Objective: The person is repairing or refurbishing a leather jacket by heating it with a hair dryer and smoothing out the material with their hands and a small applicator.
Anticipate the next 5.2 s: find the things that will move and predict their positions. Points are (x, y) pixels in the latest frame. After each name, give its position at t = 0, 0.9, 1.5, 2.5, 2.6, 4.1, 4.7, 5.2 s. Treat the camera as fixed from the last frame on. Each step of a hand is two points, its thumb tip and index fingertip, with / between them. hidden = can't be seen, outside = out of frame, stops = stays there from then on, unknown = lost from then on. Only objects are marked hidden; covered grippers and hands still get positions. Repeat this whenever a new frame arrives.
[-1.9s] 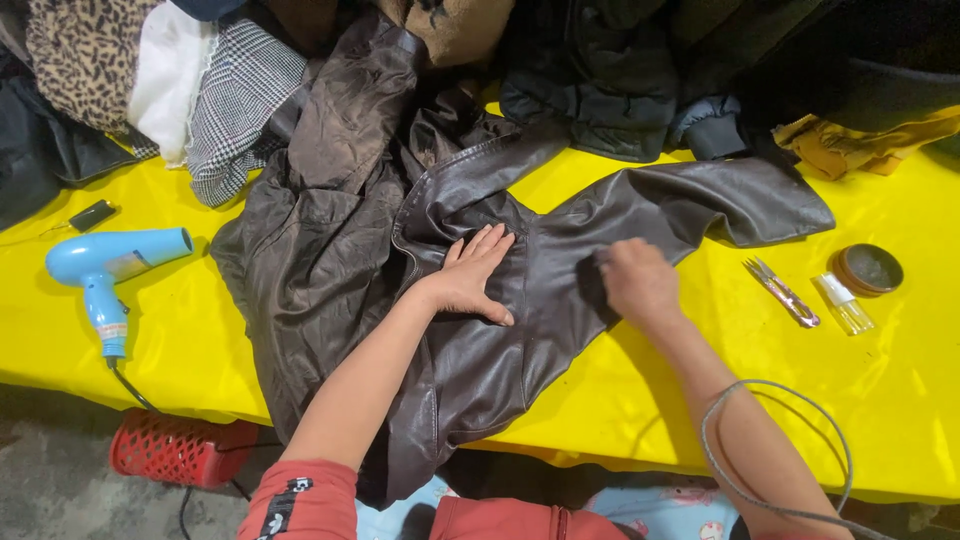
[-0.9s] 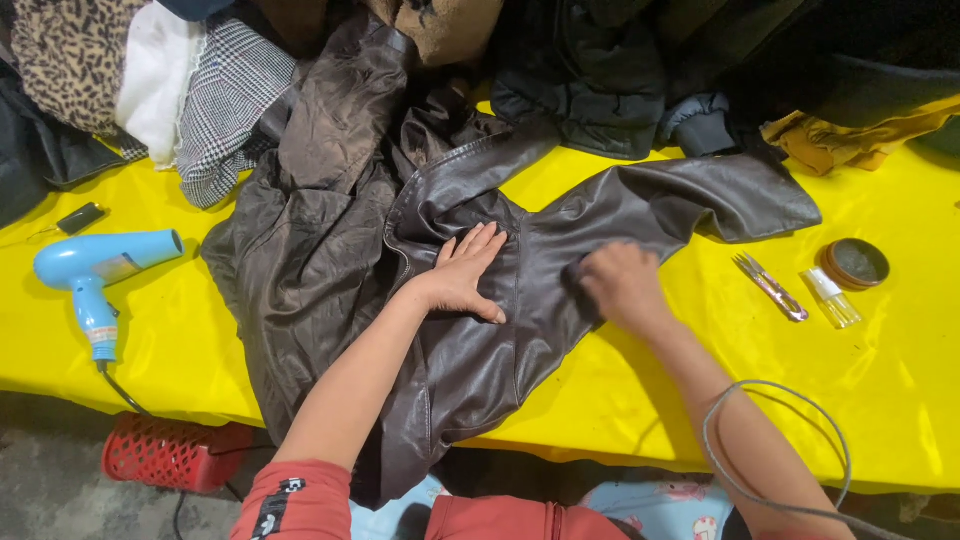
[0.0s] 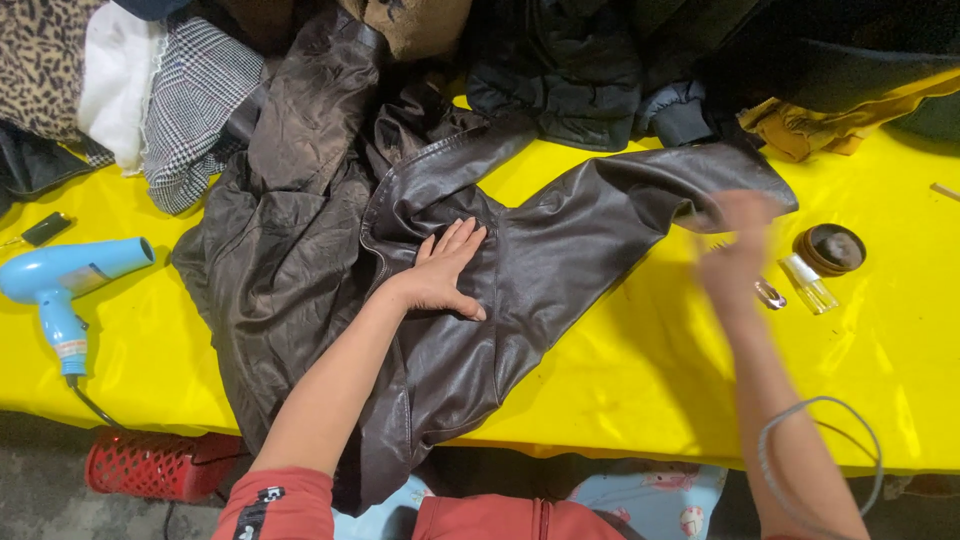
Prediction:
small clear spray bottle: (810, 283) (810, 283) (800, 271) (576, 205) (561, 235) (520, 276) stops
left hand: (484, 320)/(482, 230) (486, 321)/(480, 230) (481, 318)/(482, 230) (488, 319)/(480, 228) (488, 319)/(480, 228) (384, 307)/(418, 279) (392, 307)/(419, 279) (393, 311)/(421, 280)
right hand: (691, 231)/(708, 206) (540, 239)/(547, 207) (784, 293)/(818, 279) (585, 220)/(587, 165) (574, 239)/(564, 186) (519, 270)/(515, 248) stops

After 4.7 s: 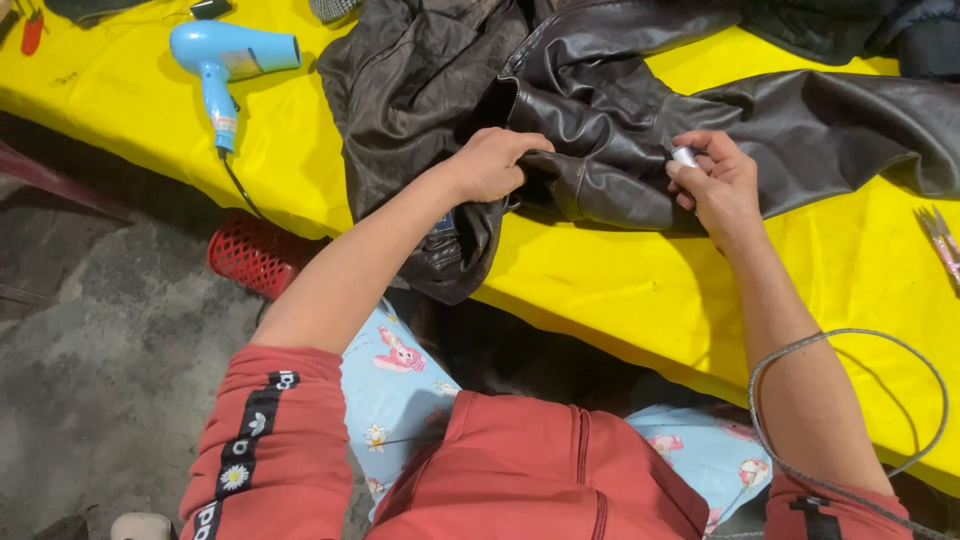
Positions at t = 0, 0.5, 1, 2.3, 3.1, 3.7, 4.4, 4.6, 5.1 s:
small clear spray bottle: (684, 160) (685, 164) (688, 166) (700, 172) (697, 174) (685, 171) (672, 108) (719, 72) (706, 113)
left hand: (515, 172)/(551, 152) (515, 177)/(552, 153) (518, 177)/(554, 155) (518, 181)/(552, 158) (521, 183)/(553, 159) (547, 249)/(568, 236) (561, 272)/(586, 240) (604, 195)/(594, 182) (625, 208)/(643, 133)
right hand: (671, 165)/(679, 138) (670, 168)/(679, 139) (671, 173)/(681, 142) (677, 180)/(691, 146) (674, 184)/(687, 149) (672, 180)/(670, 158) (669, 127)/(676, 88) (696, 98)/(708, 61) (691, 133)/(693, 106)

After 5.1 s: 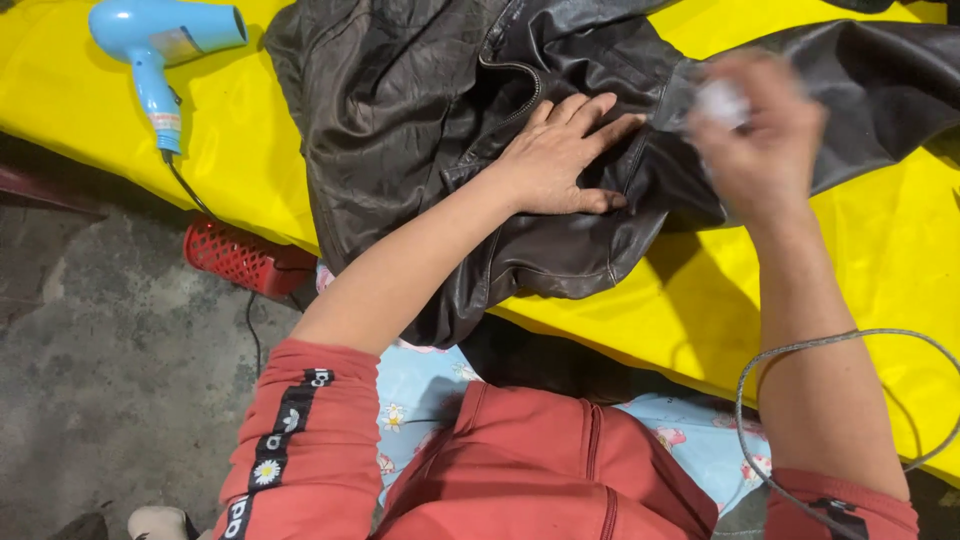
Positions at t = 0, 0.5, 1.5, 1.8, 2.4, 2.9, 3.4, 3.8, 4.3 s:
dark brown leather jacket: (533, 93) (519, 98) (531, 132) (521, 119) (509, 120) (491, 113) (503, 115) (493, 106) (490, 112)
small clear spray bottle: (720, 105) (783, 100) (793, 103) (831, 62) (808, 97) (839, 112) (841, 114) (875, 62) (814, 88)
left hand: (622, 199)/(642, 111) (605, 105)/(606, 98) (528, 56)/outside (625, 228)/(640, 140) (591, 256)/(631, 178) (602, 130)/(601, 87) (636, 110)/(605, 81) (605, 114)/(633, 77) (645, 136)/(650, 105)
right hand: (698, 113)/(702, 80) (757, 100)/(779, 79) (760, 100)/(793, 77) (812, 56)/(849, 13) (782, 99)/(804, 65) (814, 104)/(836, 83) (819, 107)/(833, 87) (853, 43)/(881, 19) (796, 88)/(807, 59)

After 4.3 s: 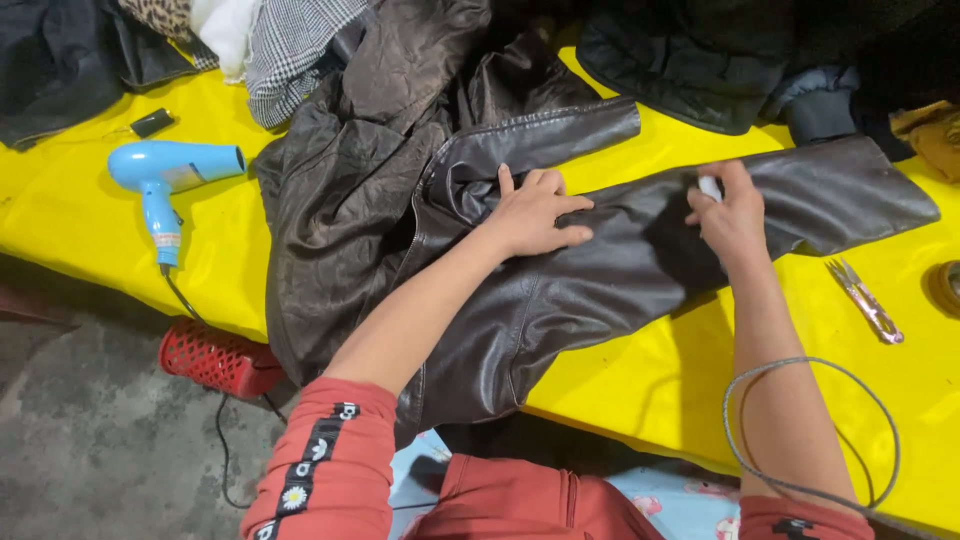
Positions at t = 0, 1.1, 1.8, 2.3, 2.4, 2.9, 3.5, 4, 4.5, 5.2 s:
dark brown leather jacket: (458, 218) (454, 230) (462, 233) (483, 234) (483, 234) (483, 228) (463, 223) (468, 243) stops
small gray-brown applicator pad: hidden outside outside outside outside outside outside (598, 317) (591, 308) (534, 362)
small clear spray bottle: (710, 191) (670, 200) (728, 231) (933, 275) (932, 289) outside (949, 303) stops
left hand: (585, 232)/(586, 208) (598, 360)/(618, 286) (582, 343)/(597, 253) (608, 320)/(614, 236) (610, 324)/(617, 237) (606, 333)/(621, 305) (529, 317)/(541, 218) (555, 374)/(577, 252) (533, 374)/(578, 255) (516, 362)/(574, 256)
right hand: (695, 192)/(699, 170) (644, 210)/(656, 174) (696, 233)/(690, 215) (896, 276)/(907, 246) (896, 287)/(906, 258) (841, 285)/(845, 283) outside (599, 326)/(583, 306) (597, 315)/(599, 308) (533, 378)/(525, 362)

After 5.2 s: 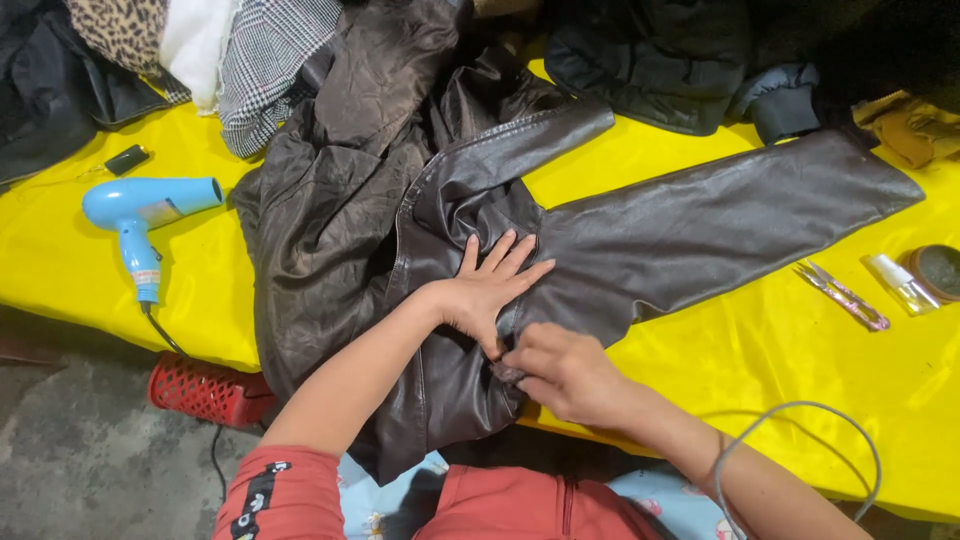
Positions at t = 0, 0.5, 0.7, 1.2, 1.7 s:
small gray-brown applicator pad: (509, 369) (570, 310) (590, 305) (720, 262) (604, 306)
left hand: (501, 369)/(550, 261) (518, 383)/(551, 261) (517, 387)/(551, 265) (548, 428)/(580, 372) (522, 392)/(554, 386)
right hand: (517, 383)/(508, 369) (574, 323)/(577, 309) (600, 318)/(600, 306) (704, 273)/(721, 259) (618, 314)/(604, 288)

